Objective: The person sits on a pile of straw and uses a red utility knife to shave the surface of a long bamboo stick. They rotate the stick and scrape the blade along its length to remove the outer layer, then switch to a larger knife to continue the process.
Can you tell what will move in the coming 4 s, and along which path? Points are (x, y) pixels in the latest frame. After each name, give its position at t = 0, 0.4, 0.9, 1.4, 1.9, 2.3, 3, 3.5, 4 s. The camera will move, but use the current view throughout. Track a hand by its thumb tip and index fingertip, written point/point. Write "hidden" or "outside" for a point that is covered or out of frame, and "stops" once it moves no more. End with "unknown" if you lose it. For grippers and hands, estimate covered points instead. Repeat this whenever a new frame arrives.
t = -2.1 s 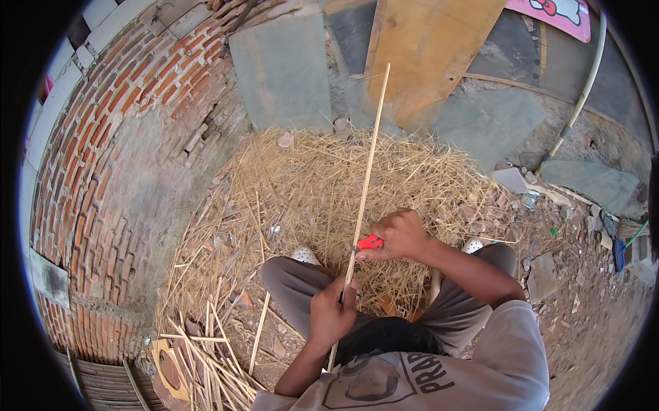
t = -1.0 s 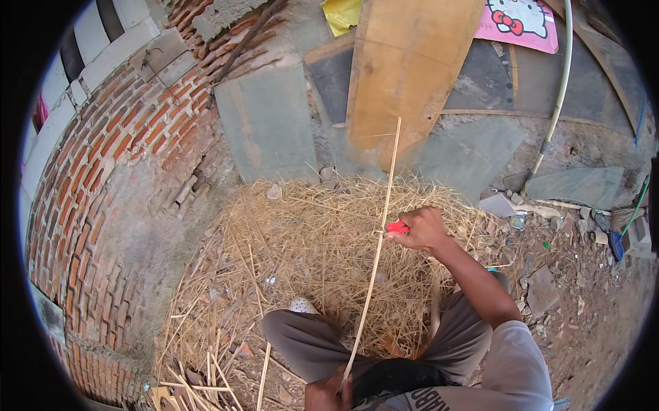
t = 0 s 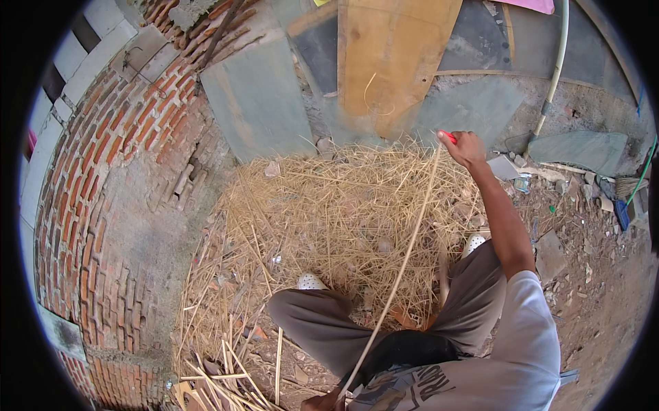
long bamboo strip: (404, 269) (406, 253) (387, 255) (353, 266) (350, 269) (350, 272) (347, 274) (358, 275) (362, 284)
red utility knife: (451, 138) (443, 140) (419, 173) (395, 166) (377, 185) (380, 183) (375, 224) (378, 238) (381, 218)
left hand: (342, 397)/(343, 389) (352, 380)/(349, 383) (381, 308)/(378, 293) (354, 291)/(370, 297) (348, 296)/(367, 305) (349, 299)/(368, 308) (347, 299)/(367, 308) (363, 315)/(371, 321) (367, 320)/(372, 324)
right hand: (426, 139)/(443, 149) (427, 142)/(436, 157) (397, 163)/(407, 171) (415, 184)/(406, 159) (390, 196)/(381, 182) (391, 191)/(383, 185) (380, 234)/(380, 216) (370, 254)/(389, 231) (373, 234)/(395, 213)

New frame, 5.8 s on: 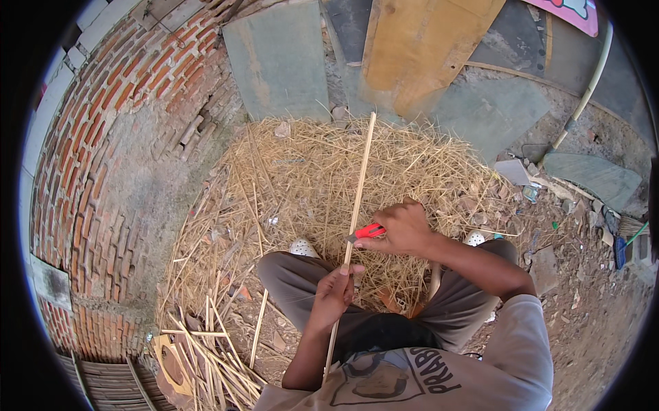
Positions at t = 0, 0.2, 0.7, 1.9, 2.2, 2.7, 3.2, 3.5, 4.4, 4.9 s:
long bamboo strip: (349, 247) (353, 246) (366, 260) (375, 264) (359, 275) (345, 247) (350, 244) (363, 256) (344, 246) (354, 248)
red utility knife: (372, 231) (374, 223) (402, 174) (420, 156) (462, 136) (371, 240) (374, 222) (403, 170) (366, 242) (383, 203)
left hand: (346, 267)/(364, 268) (351, 270)/(367, 273) (361, 291)/(371, 289) (365, 306)/(371, 302) (353, 327)/(365, 325) (335, 271)/(348, 273) (345, 273)/(352, 270) (355, 288)/(362, 284) (342, 275)/(348, 271) (350, 280)/(356, 277)
right hand: (361, 240)/(389, 226) (360, 242)/(392, 227) (381, 189)/(411, 189) (405, 161)/(431, 160) (440, 126)/(455, 148) (359, 258)/(386, 236) (360, 241)/(392, 220) (384, 183)/(414, 179) (355, 260)/(387, 235) (368, 218)/(398, 200)

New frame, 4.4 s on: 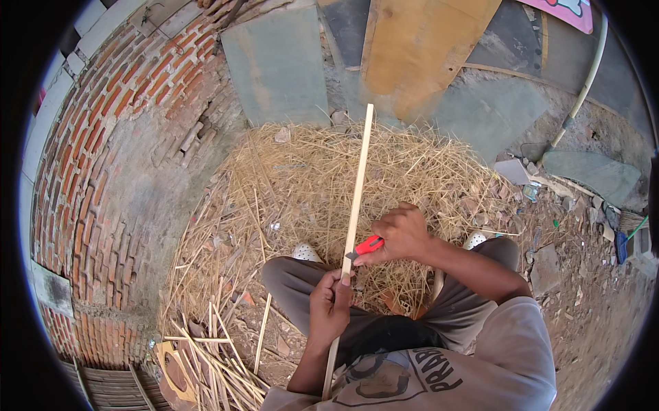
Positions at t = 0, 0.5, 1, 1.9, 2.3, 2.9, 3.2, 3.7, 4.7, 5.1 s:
long bamboo strip: (349, 249) (359, 250) (413, 288) (355, 251) (367, 259) (376, 276) (349, 261) (355, 253) (378, 271) (363, 278)
red utility knife: (371, 245) (386, 205) (463, 131) (374, 236) (397, 185) (462, 137) (374, 223) (383, 223) (424, 157) (452, 146)
left hand: (348, 278)/(353, 274) (355, 283)/(362, 280) (376, 330)/(384, 324) (350, 290)/(350, 272) (359, 301)/(358, 281) (359, 331)/(361, 313) (345, 298)/(346, 282) (353, 294)/(350, 274) (367, 320)/(366, 301) (354, 324)/(358, 309)
right hand: (360, 263)/(392, 237) (372, 220)/(401, 202) (440, 121)/(454, 146) (361, 255)/(395, 233) (380, 202)/(412, 192) (441, 132)/(455, 151) (366, 240)/(380, 219) (367, 245)/(401, 227) (406, 165)/(433, 164) (433, 140)/(449, 161)

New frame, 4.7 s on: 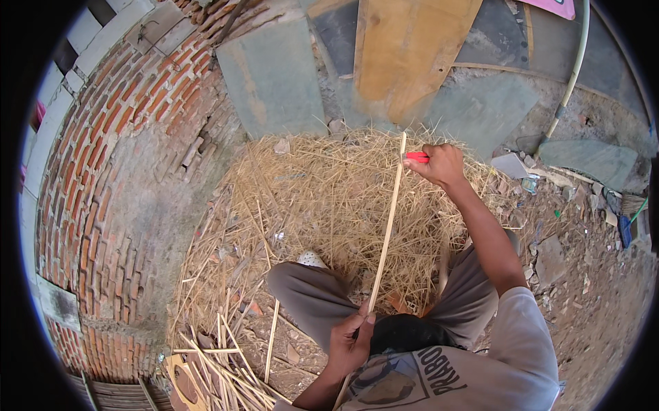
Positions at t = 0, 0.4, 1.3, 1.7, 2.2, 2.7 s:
long bamboo strip: (380, 269) (366, 278) (368, 253) (373, 258) (385, 260) (358, 230)
red utility knife: (418, 157) (445, 144) (394, 190) (402, 185) (427, 145) (395, 201)
left hand: (372, 318)/(370, 299) (360, 323)/(362, 309) (362, 288)/(364, 273) (367, 296)/(372, 282) (373, 313)/(375, 296) (358, 269)/(359, 253)
right hand: (400, 166)/(427, 163) (425, 140)/(443, 159) (376, 210)/(406, 203) (383, 202)/(412, 194) (415, 143)/(437, 151) (379, 212)/(408, 201)

